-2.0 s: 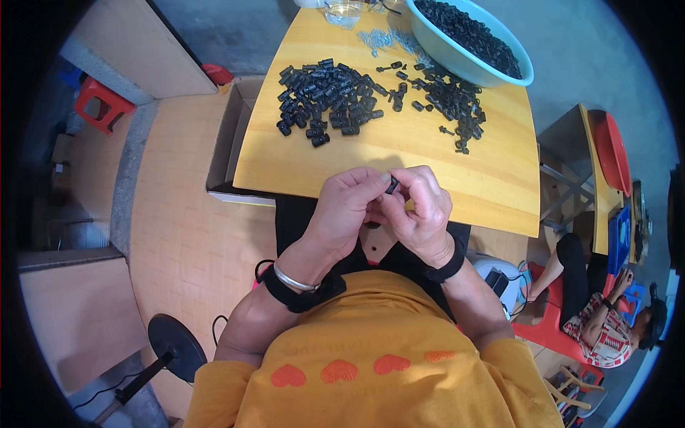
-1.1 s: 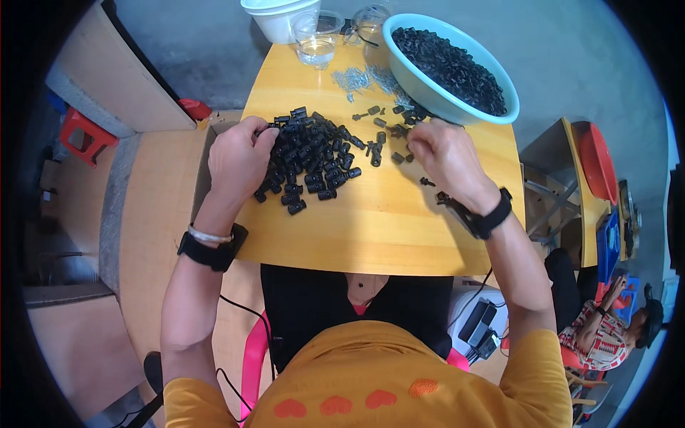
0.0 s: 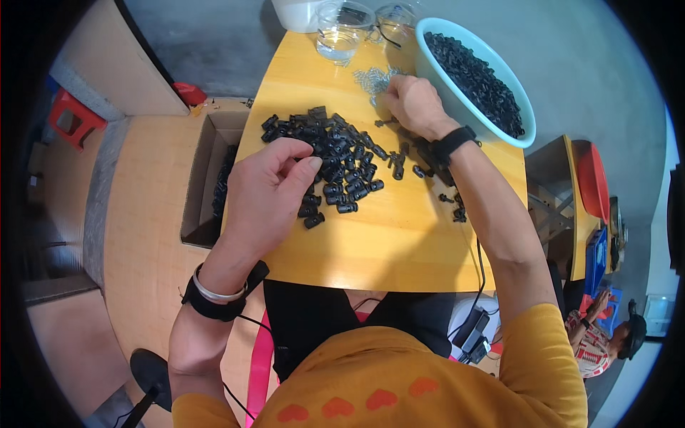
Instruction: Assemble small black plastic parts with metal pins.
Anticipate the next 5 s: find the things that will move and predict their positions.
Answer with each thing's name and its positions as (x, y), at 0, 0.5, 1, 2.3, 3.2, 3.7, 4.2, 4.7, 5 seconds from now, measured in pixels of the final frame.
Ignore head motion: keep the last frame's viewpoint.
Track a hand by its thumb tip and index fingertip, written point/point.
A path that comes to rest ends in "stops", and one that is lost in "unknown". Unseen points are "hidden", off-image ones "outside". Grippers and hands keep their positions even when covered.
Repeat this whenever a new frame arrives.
black plastic barrel housing: (398, 172) (398, 172) hidden (419, 260) (402, 253) (400, 254) (400, 257) (400, 259) (411, 271)
small metal spring: hidden hidden (451, 182) (423, 256) (410, 258) hidden hidden hidden hidden
left hand: (313, 163)/(309, 158) (377, 185)/(369, 181) (395, 172)/(379, 170) (414, 267)/(423, 245) (389, 247)/(397, 247) (386, 243)/(395, 248) (387, 246)/(396, 253) (387, 253)/(393, 251) (409, 277)/(416, 257)
right hand: (391, 98)/(394, 98) (443, 159)/(447, 163) (457, 182)/(453, 184) (439, 258)/(431, 254) (420, 261)/(417, 257) (412, 260)/(410, 256) (405, 254)/(405, 251) (407, 266)/(408, 262) (424, 270)/(416, 270)

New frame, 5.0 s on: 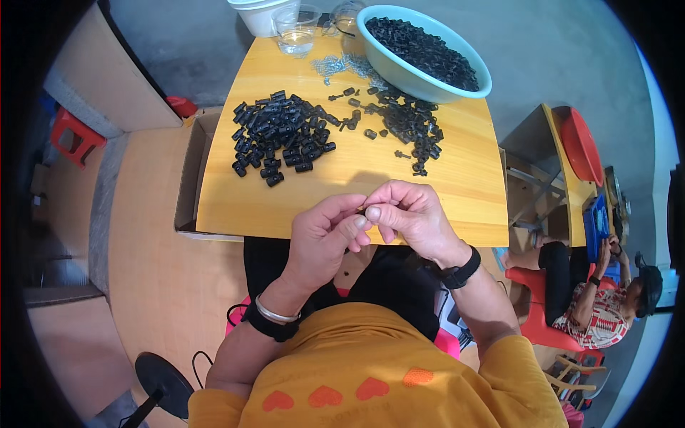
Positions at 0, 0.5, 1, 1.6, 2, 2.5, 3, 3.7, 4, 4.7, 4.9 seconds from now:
black plastic barrel housing: (363, 213) (347, 204) (342, 201) (364, 191) (360, 187) (361, 193) (358, 198) (360, 202) (356, 198) hidden hidden
black plastic plunger: (383, 133) (383, 133) (378, 147) (367, 174) (361, 179) (360, 186) (360, 188) hidden hidden hidden hidden
left hand: (360, 218)/(368, 201) (343, 209)/(350, 200) (338, 207)/(345, 198) (360, 198)/(365, 187) (357, 193)/(365, 185) (353, 191)/(365, 193) (350, 190)/(361, 197) (348, 192)/(360, 204) (346, 188)/(360, 199) (269, 102)/(259, 107) (270, 105)/(262, 106)
right hand: (372, 207)/(367, 211) (402, 142)/(399, 138) (387, 144)/(382, 141) (374, 173)/(361, 169) (368, 181)/(361, 174) (371, 191)/(363, 180) (350, 214)/(359, 184) (352, 214)/(362, 189) (348, 213)/(356, 188) (431, 147)/(428, 144) (426, 138)/(421, 135)

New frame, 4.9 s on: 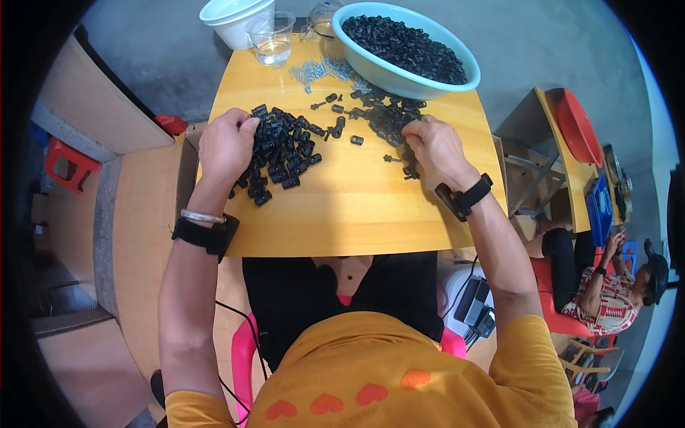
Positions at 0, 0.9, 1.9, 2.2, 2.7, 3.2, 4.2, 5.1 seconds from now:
black plastic barrel housing: hidden hidden (332, 211) (330, 215) (327, 210) (319, 192) (334, 187) (336, 205)
left hand: (250, 121)/(243, 123) (318, 202)/(316, 196) (314, 206)/(322, 202) (315, 209)/(321, 201) (321, 208)/(326, 198) (317, 195)/(324, 192) (332, 194)/(333, 191) (330, 208)/(339, 202)
right hand: (414, 138)/(409, 135) (390, 151)/(391, 148) (344, 208)/(343, 210) (335, 223)/(330, 211) (331, 216)/(323, 204) (328, 181)/(325, 184) (340, 79)/(340, 79) (347, 191)/(340, 183)

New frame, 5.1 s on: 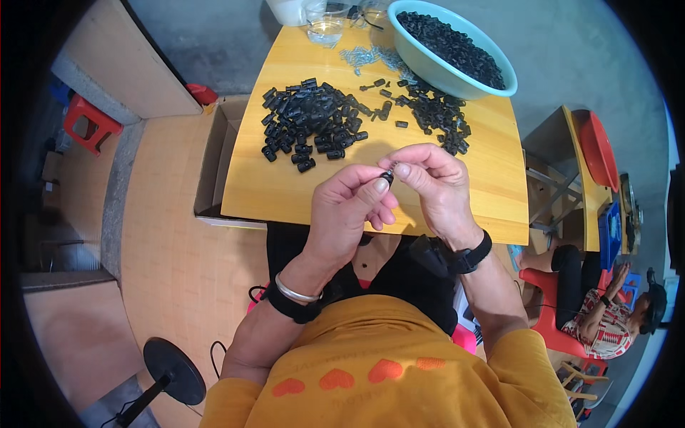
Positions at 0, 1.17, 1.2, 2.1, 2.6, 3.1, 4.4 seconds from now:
black plastic barrel housing: (386, 179) (384, 179) (384, 178) (391, 179) (394, 182) (390, 191) (383, 197)
left hand: (381, 180)/(389, 177) (381, 179)/(386, 181) (381, 179)/(386, 181) (383, 180)/(393, 178) (390, 184)/(399, 181) (384, 179)/(394, 184) (378, 184)/(388, 196)
right hand: (400, 166)/(394, 158) (446, 143)/(443, 140) (445, 140)/(442, 137) (410, 165)/(400, 163) (405, 174)/(398, 171) (400, 179)/(397, 174) (378, 206)/(388, 187)

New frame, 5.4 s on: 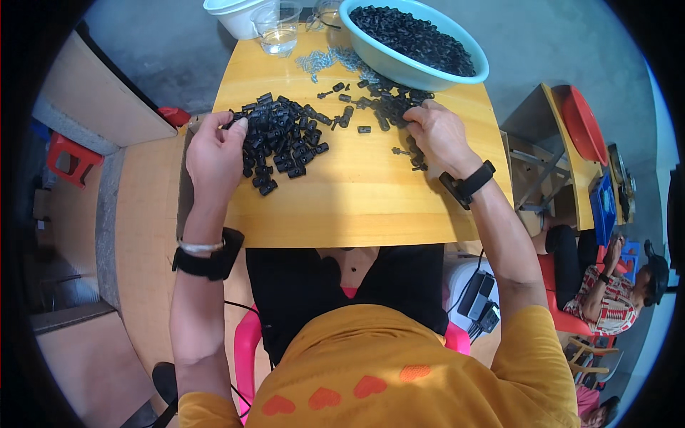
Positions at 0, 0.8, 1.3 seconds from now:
black plastic barrel housing: (364, 129) (345, 165) (330, 194)
left hand: (241, 125)/(234, 124) (318, 176)/(315, 168) (323, 188)/(332, 196)
right hand: (415, 126)/(411, 122) (371, 135)/(372, 129) (349, 203)/(344, 193)

